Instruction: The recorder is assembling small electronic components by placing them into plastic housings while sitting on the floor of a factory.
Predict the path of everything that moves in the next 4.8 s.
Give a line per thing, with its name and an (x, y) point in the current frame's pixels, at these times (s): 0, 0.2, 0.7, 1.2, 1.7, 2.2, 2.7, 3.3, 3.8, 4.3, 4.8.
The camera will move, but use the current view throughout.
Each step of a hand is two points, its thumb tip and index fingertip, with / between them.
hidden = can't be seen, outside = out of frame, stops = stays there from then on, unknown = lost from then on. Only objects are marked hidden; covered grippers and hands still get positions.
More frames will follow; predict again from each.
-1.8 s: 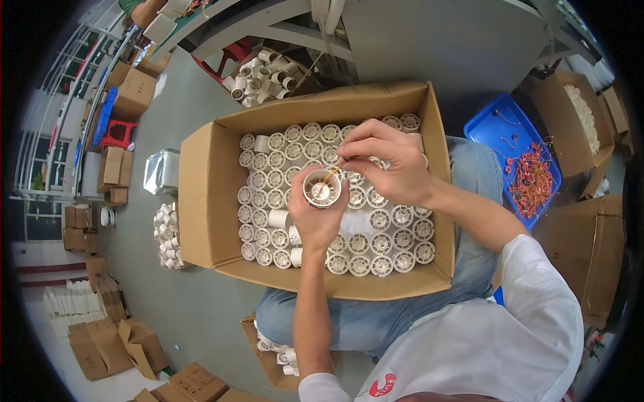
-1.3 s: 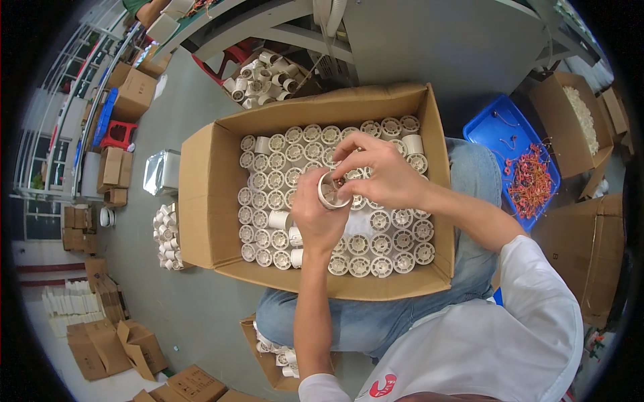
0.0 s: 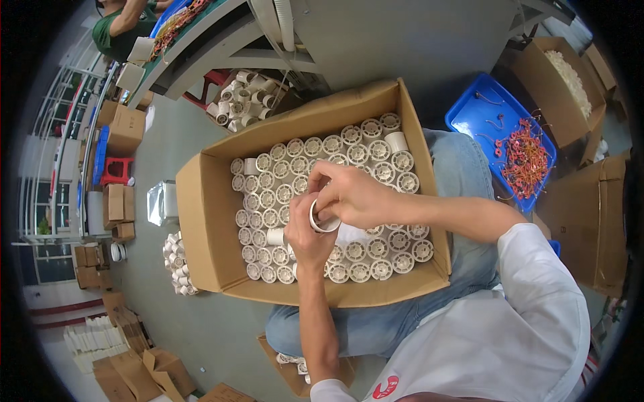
white plastic socket housing: (325, 215) (321, 215) (322, 212) (321, 201) (321, 205) (319, 207) (329, 174) outside outside outside hidden
left hand: (333, 205)/(318, 193) (331, 204)/(315, 194) (336, 205)/(319, 193) (332, 195)/(312, 185) (328, 197)/(311, 187) (327, 200)/(311, 189) (343, 191)/(293, 162) (329, 215)/(323, 194) (328, 216)/(320, 200) (333, 221)/(327, 203) (239, 221)/(244, 185)
right hand: (328, 216)/(321, 212) (325, 217)/(318, 213) (329, 214)/(323, 211) (324, 206)/(317, 198) (323, 210)/(318, 206) (323, 213)/(317, 208) (334, 187)/(311, 153) outside outside (507, 103)/(504, 99) (329, 133)/(323, 129)

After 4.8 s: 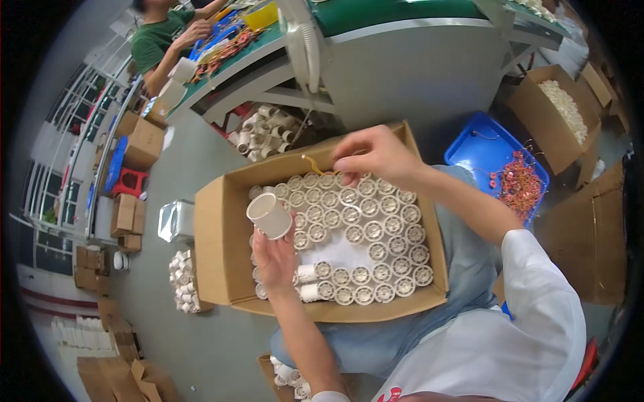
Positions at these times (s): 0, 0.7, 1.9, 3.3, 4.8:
white plastic socket housing: (269, 215) (307, 241) (308, 229) (313, 229) (317, 228)
small component with yellow wire: (320, 167) (316, 195) (307, 220) (310, 227) hidden
left hand: (261, 232)/(267, 204) (336, 250)/(324, 233) (331, 223)/(304, 211) (333, 224)/(314, 212) (333, 225)/(312, 213)
right hand: (344, 163)/(339, 160) (319, 192)/(312, 188) (327, 220)/(317, 213) (330, 223)/(318, 219) (322, 232)/(318, 226)

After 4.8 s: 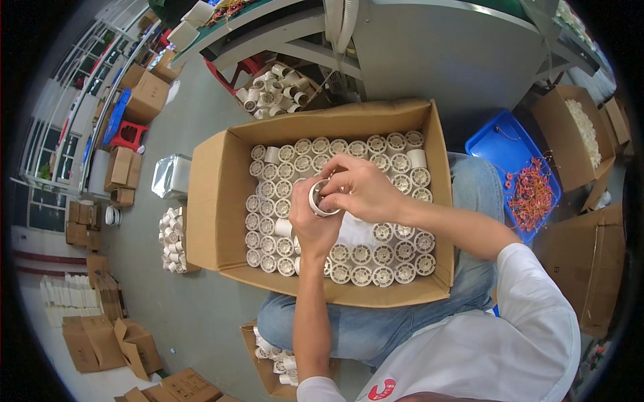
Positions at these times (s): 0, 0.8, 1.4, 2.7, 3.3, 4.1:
white plastic socket housing: (325, 198) (328, 204) (329, 204) outside outside hidden
white plastic socket housing: (360, 208) (360, 208) (360, 208) (360, 208) (383, 194) (258, 214)
left hand: (343, 197)/(323, 181) (338, 195)/(323, 182) (341, 200)/(328, 184) (364, 216)/(369, 198) (370, 208)/(360, 188) (289, 201)/(283, 179)
right hand: (332, 202)/(328, 195) (334, 205)/(332, 199) (333, 204)/(329, 200) outside (497, 130)/(499, 120) (365, 153)/(347, 142)

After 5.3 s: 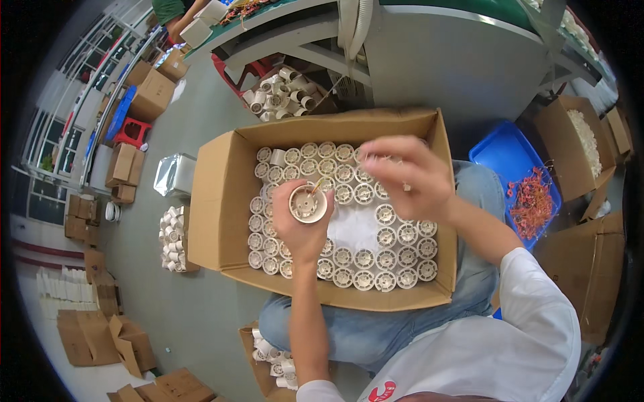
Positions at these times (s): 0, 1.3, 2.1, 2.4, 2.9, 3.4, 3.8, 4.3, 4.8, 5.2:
white plastic socket housing: (308, 204) (323, 201) (342, 200) (342, 200) (341, 200) (324, 209) (319, 214) (329, 208) (399, 95) outside
small component with yellow wire: (315, 188) (331, 198) hidden hidden hidden hidden hidden hidden (360, 115) hidden
left hand: (334, 194)/(306, 182) (348, 199)/(326, 182) (353, 195)/(342, 181) (350, 193)/(339, 180) (346, 194)/(339, 183) (341, 196)/(328, 187) (345, 202)/(328, 187) (346, 197)/(334, 183) (339, 200)/(321, 170) (323, 212)/(321, 198)
right hand: (380, 170)/(368, 163) (365, 219)/(347, 213) (350, 208)/(343, 197) (349, 205)/(342, 197) (347, 203)/(343, 198) (334, 212)/(328, 208) (335, 214)/(329, 211) (339, 211)/(332, 208) (402, 106)/(420, 80) outside

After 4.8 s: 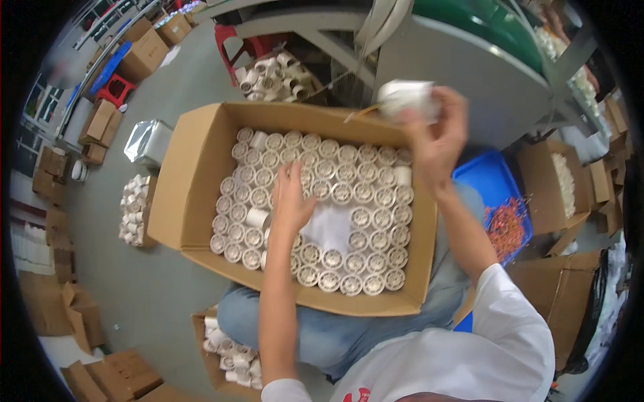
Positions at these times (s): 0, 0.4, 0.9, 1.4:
white plastic socket housing: (406, 102) outside outside outside
left hand: (316, 195)/(304, 162) (294, 205)/(295, 191) (302, 208)/(297, 188) (306, 183)/(285, 179)
right hand: (409, 112)/(431, 92) outside outside (490, 198)/(487, 189)

